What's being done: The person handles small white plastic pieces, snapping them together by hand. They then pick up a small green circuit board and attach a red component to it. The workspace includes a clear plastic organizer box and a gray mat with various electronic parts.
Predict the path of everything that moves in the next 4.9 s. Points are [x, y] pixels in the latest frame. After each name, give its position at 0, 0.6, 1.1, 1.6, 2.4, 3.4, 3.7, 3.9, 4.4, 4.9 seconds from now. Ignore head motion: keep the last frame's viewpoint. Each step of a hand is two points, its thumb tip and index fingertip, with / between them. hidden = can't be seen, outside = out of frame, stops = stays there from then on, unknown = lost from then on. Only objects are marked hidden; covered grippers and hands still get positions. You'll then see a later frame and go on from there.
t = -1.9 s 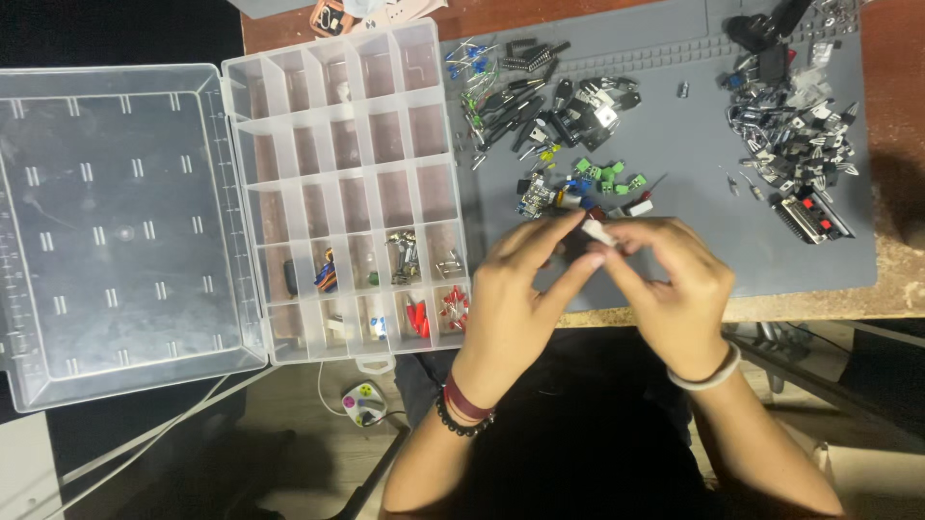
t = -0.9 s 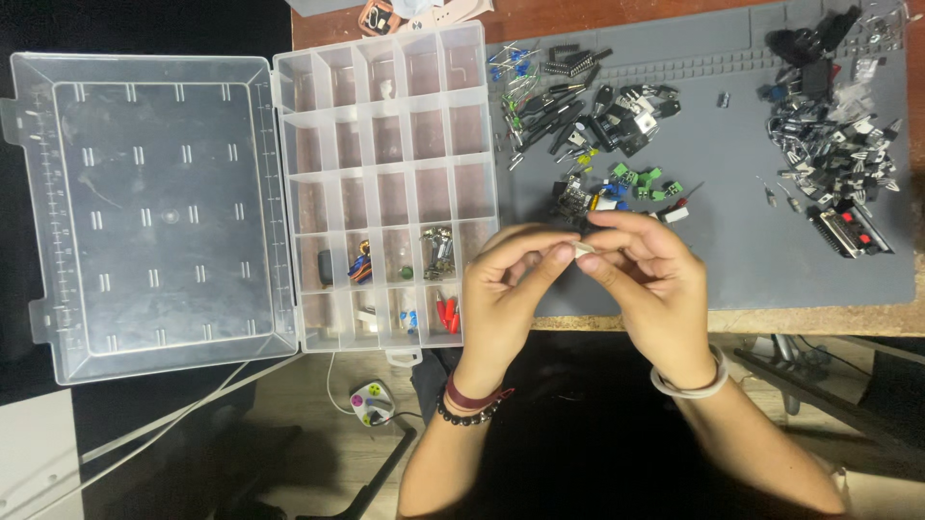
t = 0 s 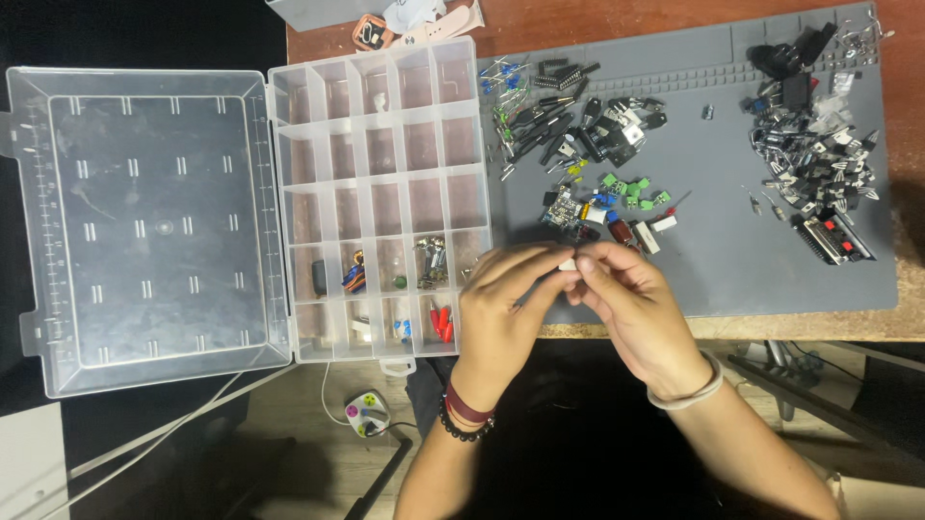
white rectangular ceramic resistor: [568, 264] [574, 266] [580, 268] [577, 273] [594, 272] [606, 266] [602, 267] [600, 268] [605, 266] [604, 279]
left hand: [574, 270]/[571, 248] [566, 272]/[564, 260] [579, 270]/[575, 247] [590, 281]/[590, 256] [593, 287]/[582, 267] [604, 290]/[607, 244] [602, 290]/[593, 263] [596, 286]/[579, 273] [600, 285]/[602, 271] [604, 283]/[604, 266]
right hand: [583, 258]/[568, 266] [578, 276]/[563, 258] [586, 276]/[591, 269] [593, 274]/[574, 267] [595, 281]/[590, 258] [617, 266]/[617, 241] [613, 266]/[601, 245] [613, 265]/[603, 256] [611, 272]/[614, 276] [611, 269]/[615, 283]

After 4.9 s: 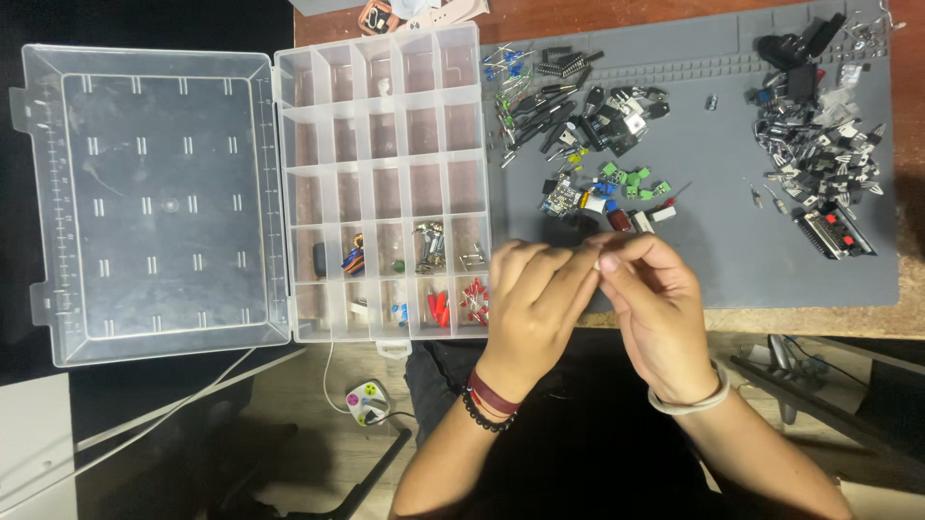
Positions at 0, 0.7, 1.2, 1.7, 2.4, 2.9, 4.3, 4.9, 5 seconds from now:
white rectangular ceramic resistor: [598, 264] [598, 262] [597, 274] [592, 272] [596, 271] [580, 279] [593, 299] [583, 291] [587, 283]
left hand: [597, 267]/[597, 250] [592, 270]/[593, 259] [588, 276]/[591, 263] [599, 284]/[596, 256] [600, 281]/[576, 271] [591, 283]/[574, 255] [591, 303]/[595, 286] [617, 307]/[612, 280] [616, 308]/[609, 280]
right hand: [606, 256]/[609, 269] [616, 257]/[596, 249] [608, 288]/[603, 271] [604, 273]/[602, 252] [600, 281]/[610, 254] [574, 313]/[598, 265] [589, 319]/[593, 291] [586, 276]/[600, 296] [585, 272]/[605, 297]

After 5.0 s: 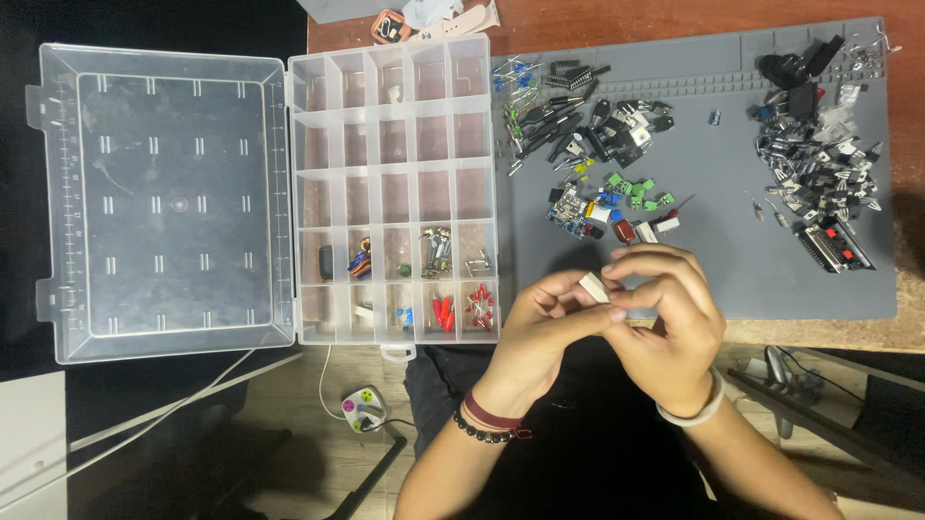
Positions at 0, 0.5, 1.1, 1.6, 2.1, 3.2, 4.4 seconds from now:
white rectangular ceramic resistor: [594, 287] [598, 286] [589, 285] [608, 298] hidden [603, 292] [606, 273]
left hand: [622, 314]/[614, 286] [610, 304]/[609, 283] [584, 279]/[575, 258] [602, 289]/[591, 271] [612, 303]/[607, 273] [599, 287]/[596, 264] [604, 296]/[594, 254]
right hand: [593, 276]/[612, 301] [580, 295]/[588, 268] [593, 291]/[603, 298] [597, 297]/[640, 279] [598, 287]/[603, 288] [595, 285]/[603, 286] [611, 282]/[621, 267]

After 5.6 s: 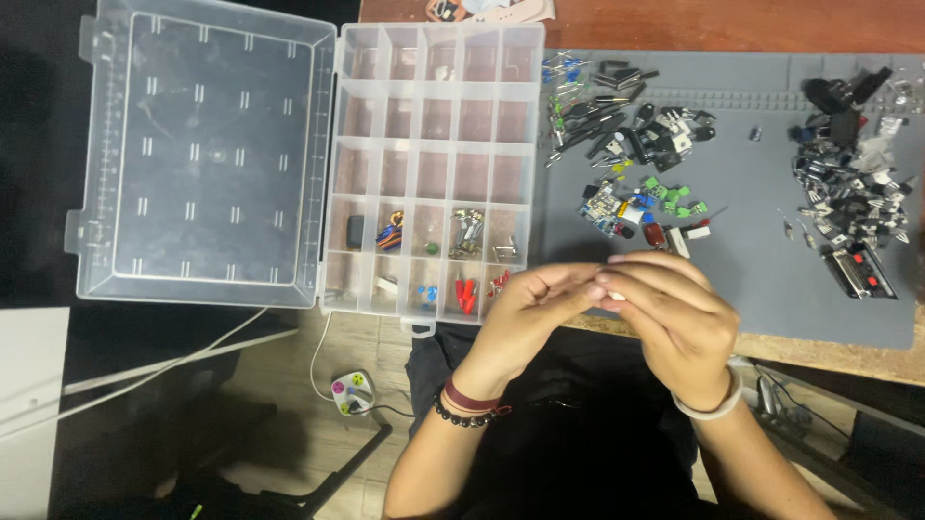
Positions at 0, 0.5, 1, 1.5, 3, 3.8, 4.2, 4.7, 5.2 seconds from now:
white rectangular ceramic resistor: [614, 295] [527, 305] hidden hidden [391, 274] stops
white rectangular ceramic resistor: [678, 243] [678, 243] [678, 243] [678, 243] [686, 240] [614, 257] [617, 261] [613, 267] [593, 287]
left hand: [606, 287]/[615, 270] [543, 337]/[532, 285] [376, 295]/[378, 275] [362, 297]/[391, 294] [598, 247]/[606, 243] [617, 265]/[620, 242] [613, 274]/[617, 252] [605, 272]/[613, 258] [625, 299]/[610, 280]
right hand: [601, 295]/[599, 282] [588, 301]/[597, 283] [704, 246]/[703, 249] [729, 246]/[729, 248] [674, 259]/[692, 223] [637, 255]/[638, 244] [648, 252]/[638, 252] [624, 270]/[624, 252] [611, 290]/[616, 286]

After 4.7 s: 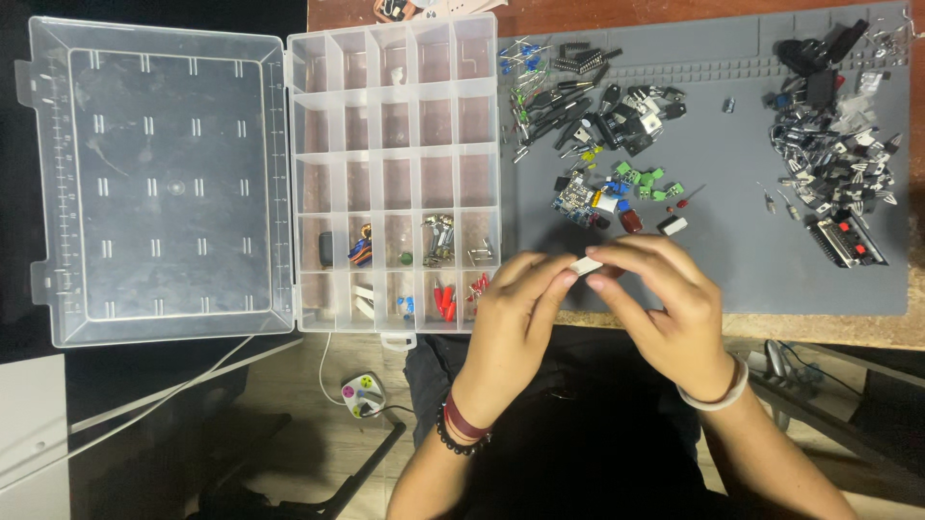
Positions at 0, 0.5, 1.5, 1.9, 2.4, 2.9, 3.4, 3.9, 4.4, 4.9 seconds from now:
white rectangular ceramic resistor: [585, 266] [566, 289] [594, 296] [605, 308] [605, 305] [605, 292] [607, 299] [605, 320] [584, 299] [598, 297]
left hand: [574, 275]/[582, 259] [597, 301]/[580, 282] [569, 295]/[576, 284] [586, 315]/[592, 296] [587, 318]/[606, 291] [584, 304]/[574, 294] [593, 310]/[612, 282] [609, 312]/[613, 284] [590, 291]/[608, 270] [617, 324]/[617, 275]
right hand: [593, 271]/[590, 253] [582, 293]/[585, 289] [597, 291]/[604, 275] [610, 304]/[610, 289] [614, 303]/[609, 287] [609, 296]/[611, 276] [615, 298]/[613, 277] [601, 304]/[595, 293] [582, 315]/[576, 280] [598, 283]/[598, 280]

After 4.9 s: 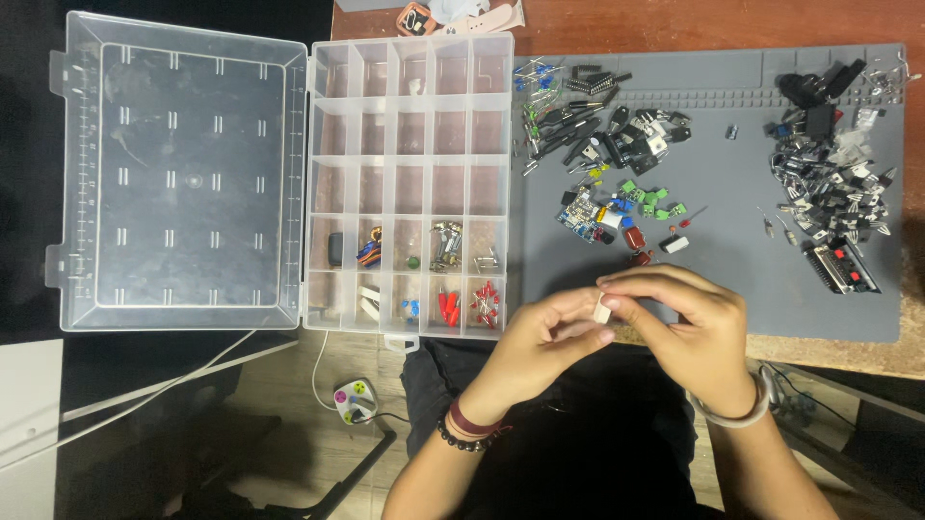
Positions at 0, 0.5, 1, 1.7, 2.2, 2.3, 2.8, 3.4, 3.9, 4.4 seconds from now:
white rectangular ceramic resistor: [603, 308] [594, 290] [580, 293] [598, 330] [589, 306] [597, 305] [594, 319] [604, 325] [613, 330] [622, 321]
left hand: [620, 336]/[621, 289] [591, 298]/[594, 283] [594, 302]/[584, 278] [603, 350]/[609, 306] [590, 312]/[594, 290] [587, 306]/[597, 289] [596, 328]/[585, 306] [604, 336]/[625, 310] [602, 331]/[605, 309] [595, 328]/[600, 315]
right hand: [603, 294]/[604, 291] [605, 292]/[606, 287] [598, 296]/[597, 294] [591, 324]/[595, 316] [599, 305]/[599, 305] [604, 303]/[606, 296] [597, 317]/[592, 309] [611, 333]/[604, 318] [619, 341]/[611, 330] [635, 324]/[634, 308]

